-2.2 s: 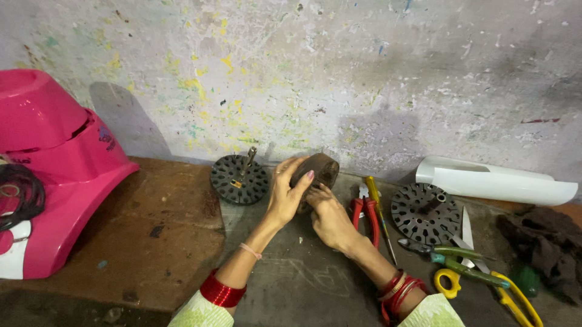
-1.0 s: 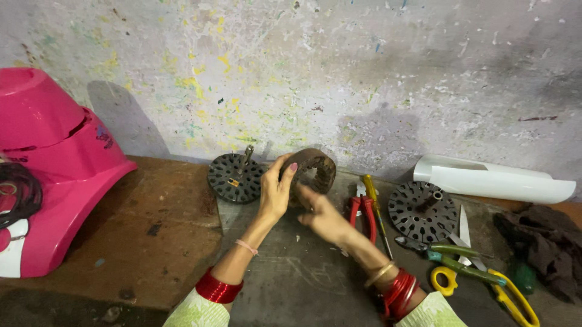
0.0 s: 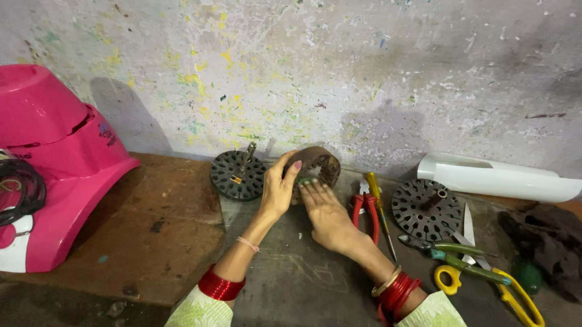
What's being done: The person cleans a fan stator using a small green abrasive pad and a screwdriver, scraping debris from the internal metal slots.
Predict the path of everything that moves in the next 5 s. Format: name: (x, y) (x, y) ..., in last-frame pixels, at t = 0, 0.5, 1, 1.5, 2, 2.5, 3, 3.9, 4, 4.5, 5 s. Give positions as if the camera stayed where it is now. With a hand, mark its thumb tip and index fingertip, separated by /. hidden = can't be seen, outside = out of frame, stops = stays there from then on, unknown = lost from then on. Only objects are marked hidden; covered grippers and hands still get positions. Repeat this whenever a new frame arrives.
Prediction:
small green abrasive pad: (305, 182) (307, 180) (305, 181) (298, 183) hidden hidden hidden (312, 180) (306, 182) (309, 180) (317, 178)
left hand: (299, 161)/(296, 152) (297, 159)/(294, 147) (293, 157)/(290, 148) (285, 157)/(285, 151) (296, 164)/(294, 152) (302, 166)/(293, 154) stops
right hand: (322, 226)/(304, 184) (318, 206)/(305, 176) (318, 212)/(307, 181) (301, 215)/(301, 186) (306, 187)/(303, 169) (308, 186)/(307, 173) (303, 193)/(308, 177) (308, 219)/(310, 183) (291, 223)/(305, 183) (292, 221)/(308, 179) (322, 214)/(317, 182)

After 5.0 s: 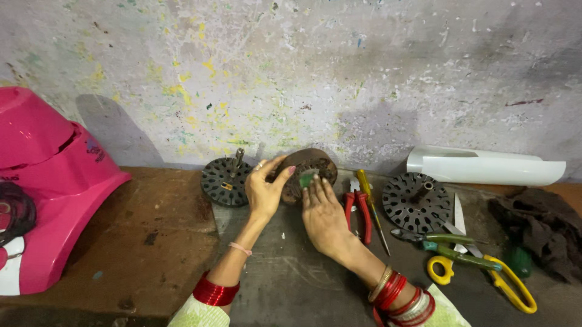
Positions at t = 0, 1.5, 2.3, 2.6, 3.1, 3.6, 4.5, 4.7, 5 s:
small green abrasive pad: (306, 181) (299, 181) (300, 181) (300, 181) (295, 185) hidden hidden hidden hidden
left hand: (291, 168)/(283, 157) (293, 166)/(283, 156) (292, 169)/(283, 157) (291, 168)/(282, 157) (292, 169)/(283, 158) (297, 172)/(285, 166) (306, 179)/(297, 163) (313, 188)/(294, 161) (302, 179)/(291, 157)
right hand: (313, 216)/(306, 185) (320, 215)/(301, 183) (299, 227)/(297, 184) (318, 219)/(301, 182) (306, 219)/(295, 184) (294, 212)/(298, 198) (314, 176)/(310, 173) (322, 166)/(307, 169) (300, 185)/(297, 183)

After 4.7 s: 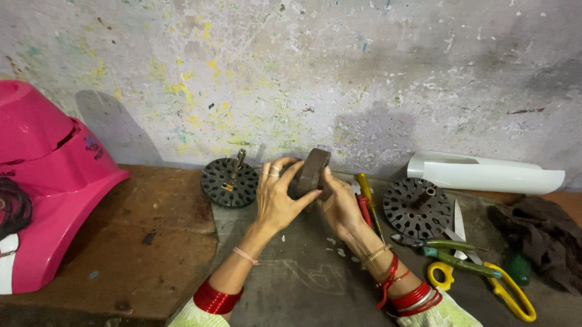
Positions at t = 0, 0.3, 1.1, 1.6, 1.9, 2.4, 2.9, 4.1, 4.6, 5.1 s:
left hand: (319, 192)/(300, 164) (307, 182)/(297, 159) (300, 176)/(294, 157) stops
right hand: (328, 169)/(313, 171) (305, 188)/(301, 186) (319, 222)/(308, 187) (320, 220)/(309, 185) (313, 206)/(306, 176) (314, 210)/(307, 179) (316, 213)/(307, 179) (323, 225)/(303, 187) (325, 225)/(306, 188) (328, 228)/(308, 191)

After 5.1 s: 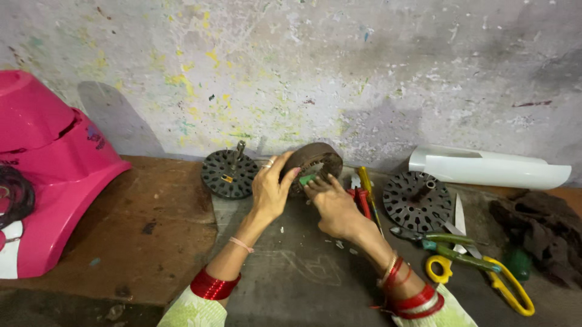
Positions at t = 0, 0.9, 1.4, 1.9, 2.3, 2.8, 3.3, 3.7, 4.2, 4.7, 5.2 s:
small green abrasive pad: (307, 180) (315, 169) (310, 180) (309, 180) (306, 175) (314, 171) hidden hidden hidden hidden (312, 173)
left hand: (296, 167)/(291, 151) (296, 168)/(292, 152) (297, 167)/(291, 150) (299, 170)/(293, 151) (300, 189)/(283, 160) (301, 191)/(292, 172) (308, 180)/(293, 163) (306, 181)/(292, 159) (298, 198)/(293, 176) (298, 186)/(288, 160) (295, 187)/(287, 158)
right hand: (326, 220)/(306, 184) (326, 214)/(307, 178) (328, 216)/(305, 184) (329, 216)/(307, 183) (313, 204)/(307, 178) (304, 207)/(307, 179) (294, 203)/(300, 186) (295, 194)/(301, 182) (308, 209)/(305, 184) (324, 209)/(313, 175) (313, 210)/(312, 170)

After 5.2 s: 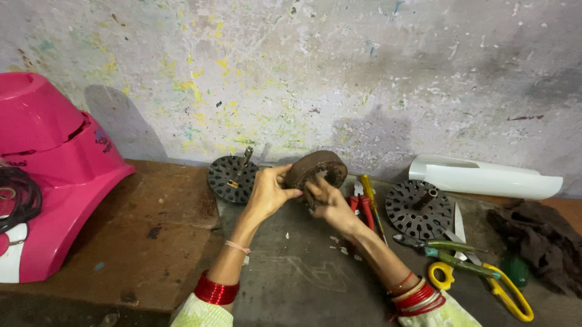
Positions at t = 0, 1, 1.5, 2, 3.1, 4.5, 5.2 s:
right hand: (317, 217)/(316, 177) (317, 215)/(309, 178) (321, 214)/(311, 179) (322, 219)/(310, 182) (325, 228)/(313, 187) (322, 215)/(310, 181) (319, 211)/(309, 178)

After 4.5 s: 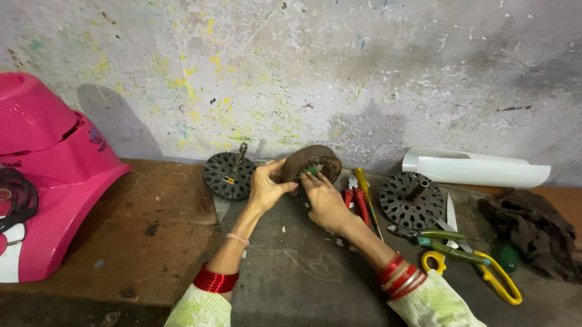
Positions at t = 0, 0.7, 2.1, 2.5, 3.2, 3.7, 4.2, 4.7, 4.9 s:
left hand: (295, 186)/(289, 161) (294, 184)/(286, 160) (296, 188)/(291, 162) (296, 186)/(290, 160) (296, 195)/(284, 164) (299, 194)/(293, 176) (311, 183)/(300, 149) (305, 184)/(293, 161) (301, 178)/(290, 157)
right hand: (316, 208)/(304, 175) (313, 204)/(303, 172) (326, 218)/(310, 182) (317, 209)/(305, 176) (310, 202)/(306, 175) (310, 201)/(306, 178) (322, 193)/(310, 158) (327, 191)/(333, 172) (324, 193)/(318, 173)

